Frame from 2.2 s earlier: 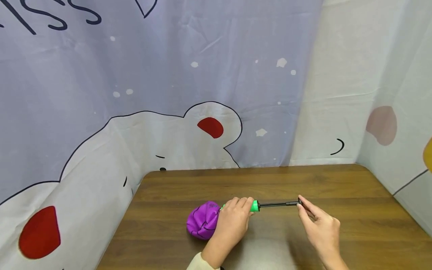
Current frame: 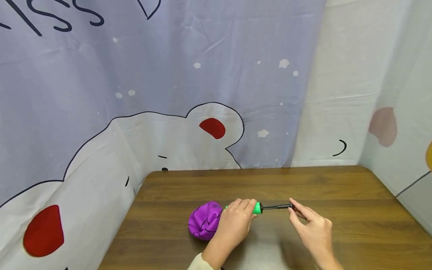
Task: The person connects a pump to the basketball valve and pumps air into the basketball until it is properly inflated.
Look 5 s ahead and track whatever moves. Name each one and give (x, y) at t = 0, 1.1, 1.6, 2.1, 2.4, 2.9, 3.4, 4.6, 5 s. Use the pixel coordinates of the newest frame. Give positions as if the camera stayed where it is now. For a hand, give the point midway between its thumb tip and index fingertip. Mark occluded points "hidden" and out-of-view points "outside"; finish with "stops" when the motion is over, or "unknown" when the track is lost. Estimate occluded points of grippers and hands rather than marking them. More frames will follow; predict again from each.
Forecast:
right hand: (287, 204) (274, 208) (295, 199) (272, 208) (277, 206) (297, 200) (272, 208) (279, 205) (274, 208)

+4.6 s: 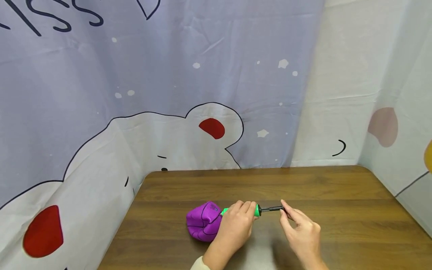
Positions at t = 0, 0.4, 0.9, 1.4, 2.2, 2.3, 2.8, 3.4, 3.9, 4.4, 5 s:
right hand: (279, 205) (274, 208) (293, 201) (268, 208) (290, 203) (290, 203) (267, 211) (292, 203) (272, 208) (281, 209) (286, 206)

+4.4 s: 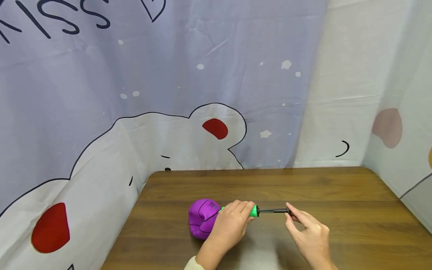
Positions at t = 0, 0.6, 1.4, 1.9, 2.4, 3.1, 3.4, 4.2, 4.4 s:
right hand: (284, 208) (289, 205) (287, 204) (288, 204) (270, 210) (294, 205) (283, 209) (291, 206) (294, 205)

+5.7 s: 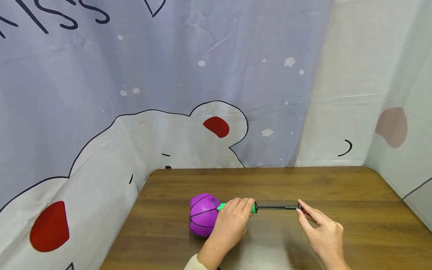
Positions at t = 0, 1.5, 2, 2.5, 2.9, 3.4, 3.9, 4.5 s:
left hand: (248, 205) (250, 205) (255, 212) (246, 205) (247, 205) (256, 211) (246, 206) (253, 207)
right hand: (295, 205) (293, 205) (268, 212) (291, 203) (284, 205) (269, 210) (291, 207) (271, 209)

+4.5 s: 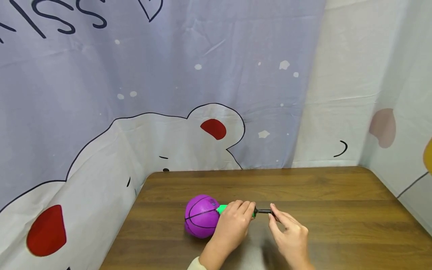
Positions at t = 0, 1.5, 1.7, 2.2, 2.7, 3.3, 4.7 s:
right hand: (268, 209) (263, 212) (271, 210) (288, 205) (270, 210) (285, 205) (286, 208)

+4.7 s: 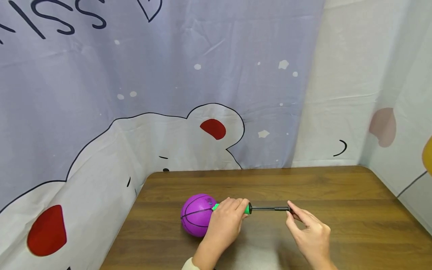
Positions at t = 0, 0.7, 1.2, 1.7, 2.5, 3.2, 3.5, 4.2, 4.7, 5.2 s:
left hand: (245, 209) (249, 210) (248, 210) (244, 205) (250, 211) (246, 207) (253, 210) (246, 208) (249, 209) (253, 214)
right hand: (285, 207) (271, 209) (274, 209) (290, 205) (277, 211) (286, 209) (269, 211) (289, 209) (275, 211) (275, 213)

